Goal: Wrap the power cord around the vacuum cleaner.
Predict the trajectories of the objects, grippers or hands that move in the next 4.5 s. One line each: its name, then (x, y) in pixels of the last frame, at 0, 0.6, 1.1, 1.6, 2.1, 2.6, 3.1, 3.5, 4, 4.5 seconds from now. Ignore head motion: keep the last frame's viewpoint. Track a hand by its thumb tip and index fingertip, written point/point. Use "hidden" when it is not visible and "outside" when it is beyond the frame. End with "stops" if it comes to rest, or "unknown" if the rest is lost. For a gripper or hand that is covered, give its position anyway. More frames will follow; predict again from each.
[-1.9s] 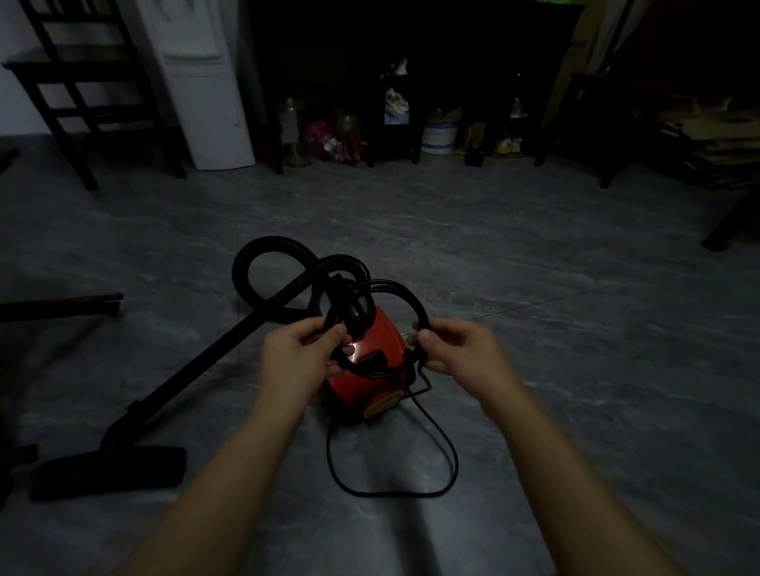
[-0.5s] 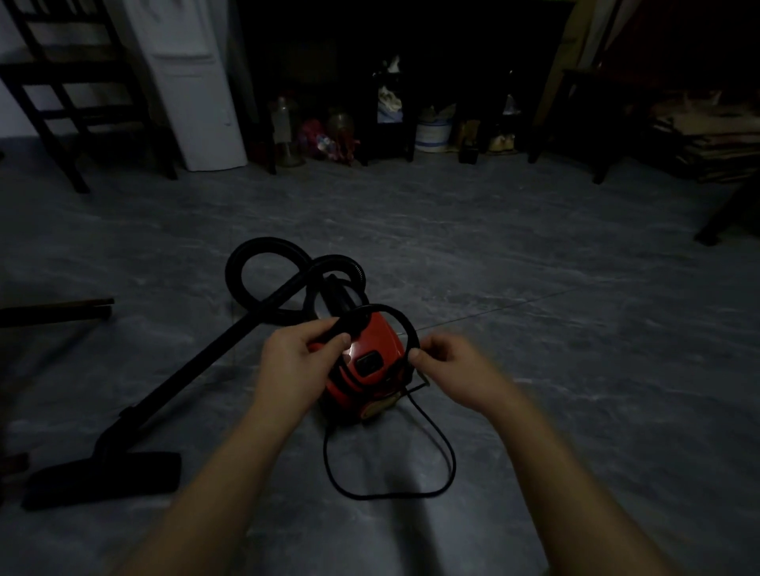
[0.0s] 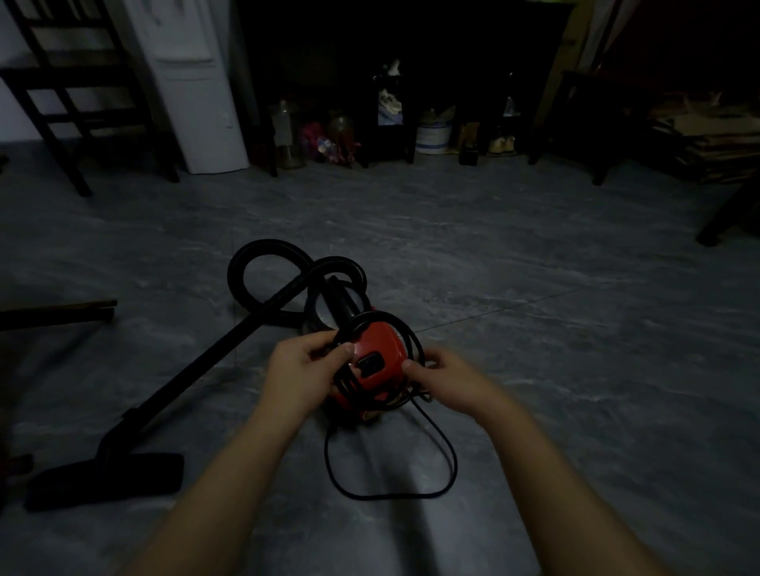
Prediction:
black power cord: (379, 362) (378, 361) (378, 360) (384, 362) (399, 392) (396, 384) (377, 376) (376, 379) (388, 382) (383, 402)
left hand: (349, 347)/(357, 338) (351, 345)/(358, 334) (349, 346)/(356, 334) (348, 357)/(354, 353) (375, 373)/(363, 318) (370, 368)/(372, 354) (344, 360)/(345, 343) (344, 364)/(349, 349) (356, 381)/(357, 374) (361, 381)/(368, 377)
right hand: (401, 359)/(402, 363) (400, 363)/(398, 366) (405, 373)/(398, 358) (411, 364)/(408, 349) (421, 378)/(406, 362) (419, 357)/(408, 344) (418, 361)/(403, 350) (402, 358)/(402, 343) (413, 347)/(408, 354) (400, 357)/(393, 362)

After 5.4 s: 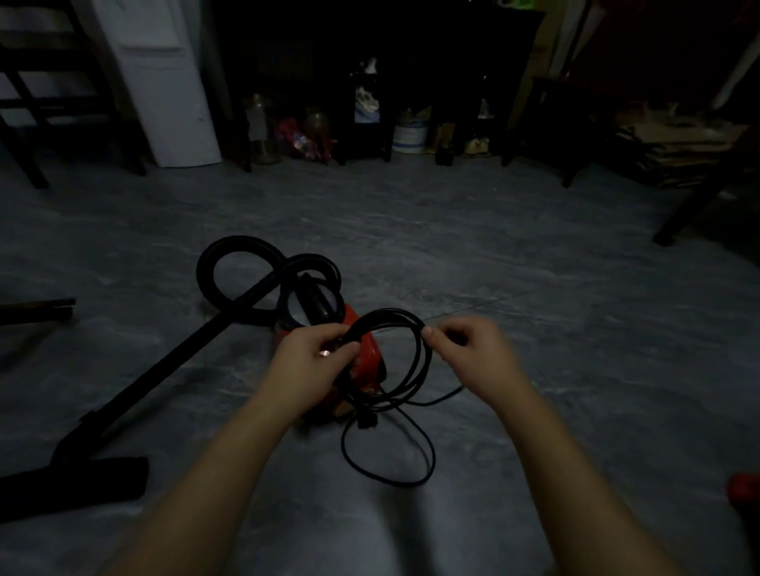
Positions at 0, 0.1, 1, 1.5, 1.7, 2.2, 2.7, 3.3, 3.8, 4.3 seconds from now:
black power cord: (385, 362) (398, 359) (389, 342) (363, 338) (365, 342) (365, 338) (366, 334) (363, 377) (349, 359) (338, 336)
left hand: (355, 345)/(364, 339) (366, 342)/(376, 338) (355, 339)/(364, 339) (327, 334)/(335, 332) (332, 342)/(340, 336) (333, 337)/(336, 333) (334, 337)/(336, 334) (341, 363)/(337, 346) (320, 348)/(323, 347) (303, 328)/(311, 330)
right hand: (423, 326)/(429, 348) (434, 325)/(434, 339) (428, 330)/(420, 319) (417, 338)/(409, 334) (411, 334)/(403, 325) (401, 338)/(400, 324) (397, 332)/(394, 326) (386, 356)/(376, 347) (391, 334)/(390, 325) (372, 357)/(374, 378)

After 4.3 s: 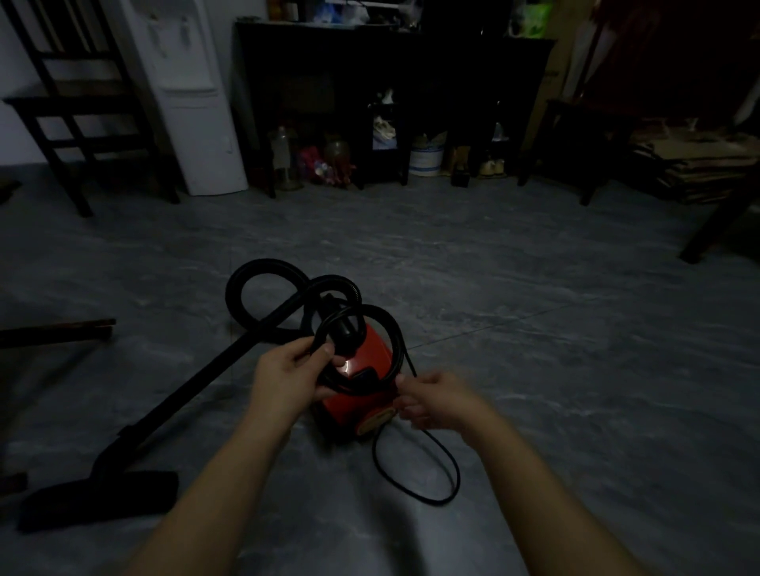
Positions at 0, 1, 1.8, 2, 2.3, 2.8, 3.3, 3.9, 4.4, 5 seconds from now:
black power cord: (362, 354) (380, 381) (381, 420) (384, 423) (385, 407) (386, 421) (360, 367) (347, 382) (344, 389) (361, 376)
left hand: (330, 346)/(337, 348) (350, 386)/(350, 366) (364, 392)/(350, 365) (366, 401)/(365, 374) (369, 399)/(367, 371) (372, 403)/(368, 397) (335, 352)/(343, 338) (323, 357)/(332, 341) (336, 367)/(333, 358) (336, 348)/(338, 338)
right hand: (395, 374)/(396, 396) (411, 373)/(403, 358) (407, 386)/(387, 380) (408, 391)/(388, 385) (407, 372)/(391, 364) (391, 382)/(383, 367) (379, 354)/(386, 332) (394, 354)/(388, 340) (393, 356)/(386, 355) (404, 345)/(386, 348)

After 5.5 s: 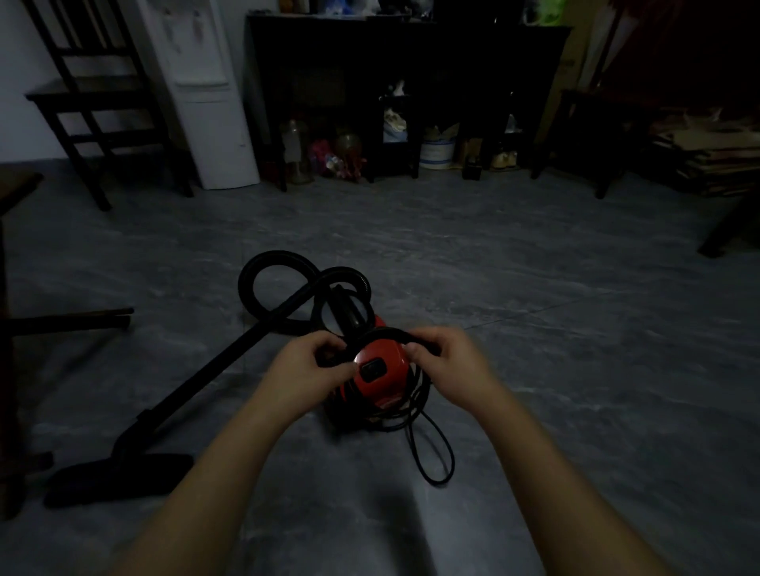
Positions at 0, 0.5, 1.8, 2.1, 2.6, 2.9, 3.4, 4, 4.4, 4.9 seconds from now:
black power cord: (382, 380) (376, 395) (389, 384) (390, 401) (382, 361) (385, 363) (394, 406) (382, 359) (381, 353) (386, 353)
left hand: (356, 368)/(350, 355) (363, 362)/(366, 360) (359, 373)/(361, 357) (374, 374)/(383, 359) (355, 351)/(358, 334) (359, 367)/(362, 354) (379, 382)/(388, 363) (352, 343)/(361, 327) (354, 341)/(358, 328) (361, 346)/(362, 329)
right hand: (408, 343)/(395, 334) (382, 357)/(372, 345) (409, 366)/(405, 369) (397, 373)/(391, 374) (410, 357)/(401, 348) (416, 338)/(401, 335) (402, 363)/(388, 361) (411, 340)/(405, 336) (413, 333)/(407, 337) (417, 328)/(406, 321)

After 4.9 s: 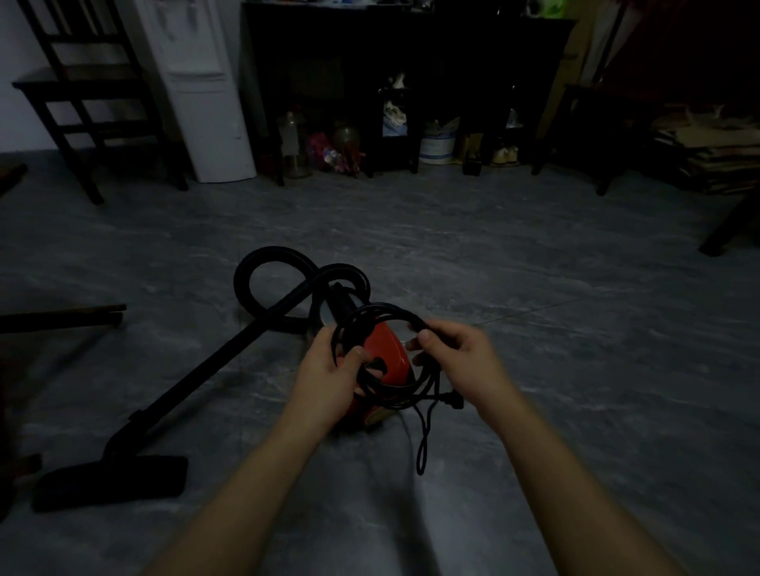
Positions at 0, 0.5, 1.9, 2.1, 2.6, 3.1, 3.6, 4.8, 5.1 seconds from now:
black power cord: (388, 356) (395, 374) (387, 359) (396, 365) (401, 380) (402, 406) (397, 406) (382, 400) (377, 384)
left hand: (362, 348)/(363, 330) (366, 373)/(359, 345) (350, 352)/(357, 352) (356, 357)/(364, 358) (364, 366)/(369, 361) (378, 395)/(374, 343) (366, 397)/(380, 360) (369, 375)/(381, 360) (359, 362)/(368, 351)
right hand: (421, 330)/(409, 323) (421, 340)/(408, 334) (419, 353)/(415, 373) (421, 356)/(413, 361) (417, 348)/(408, 355) (411, 370)/(401, 374) (402, 366)/(392, 364) (390, 388)/(391, 386) (396, 375)/(389, 362)

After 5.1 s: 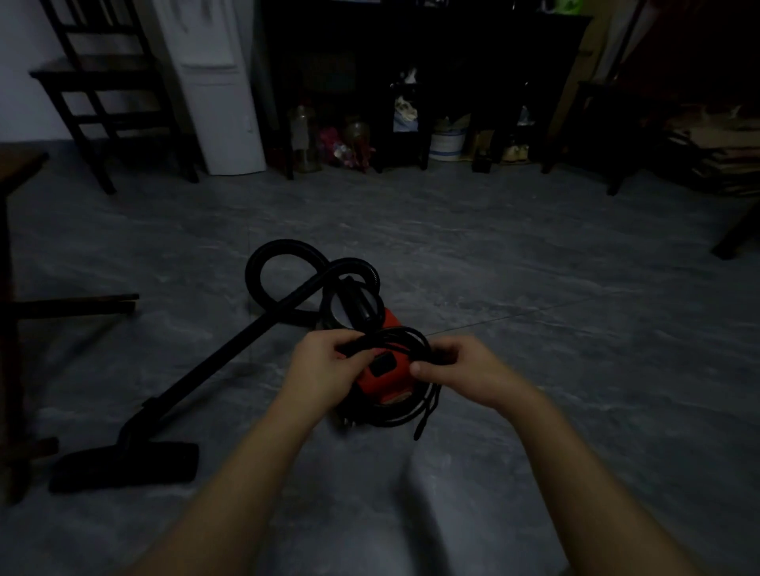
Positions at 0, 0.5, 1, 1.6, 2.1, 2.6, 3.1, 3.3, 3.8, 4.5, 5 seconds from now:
black power cord: (391, 376) (400, 380) (386, 376) (380, 388) (381, 374) (386, 369) (405, 402) (412, 389) (419, 373) (414, 350) (407, 383)
left hand: (374, 354)/(382, 344) (369, 365)/(385, 344) (357, 356)/(367, 347) (352, 365)/(373, 343) (363, 360)/(366, 346) (372, 351)/(369, 339) (388, 391)/(389, 376) (389, 375)/(392, 361) (396, 355)/(405, 336) (381, 339)/(386, 331) (393, 370)/(392, 361)
right hand: (410, 368)/(403, 355) (414, 359)/(404, 345) (444, 373)/(412, 358) (425, 360)/(419, 359) (425, 346)/(411, 339) (408, 352)/(401, 342) (413, 374)/(399, 365) (417, 361)/(404, 352) (428, 345)/(426, 345) (435, 329)/(433, 332) (420, 361)/(406, 353)

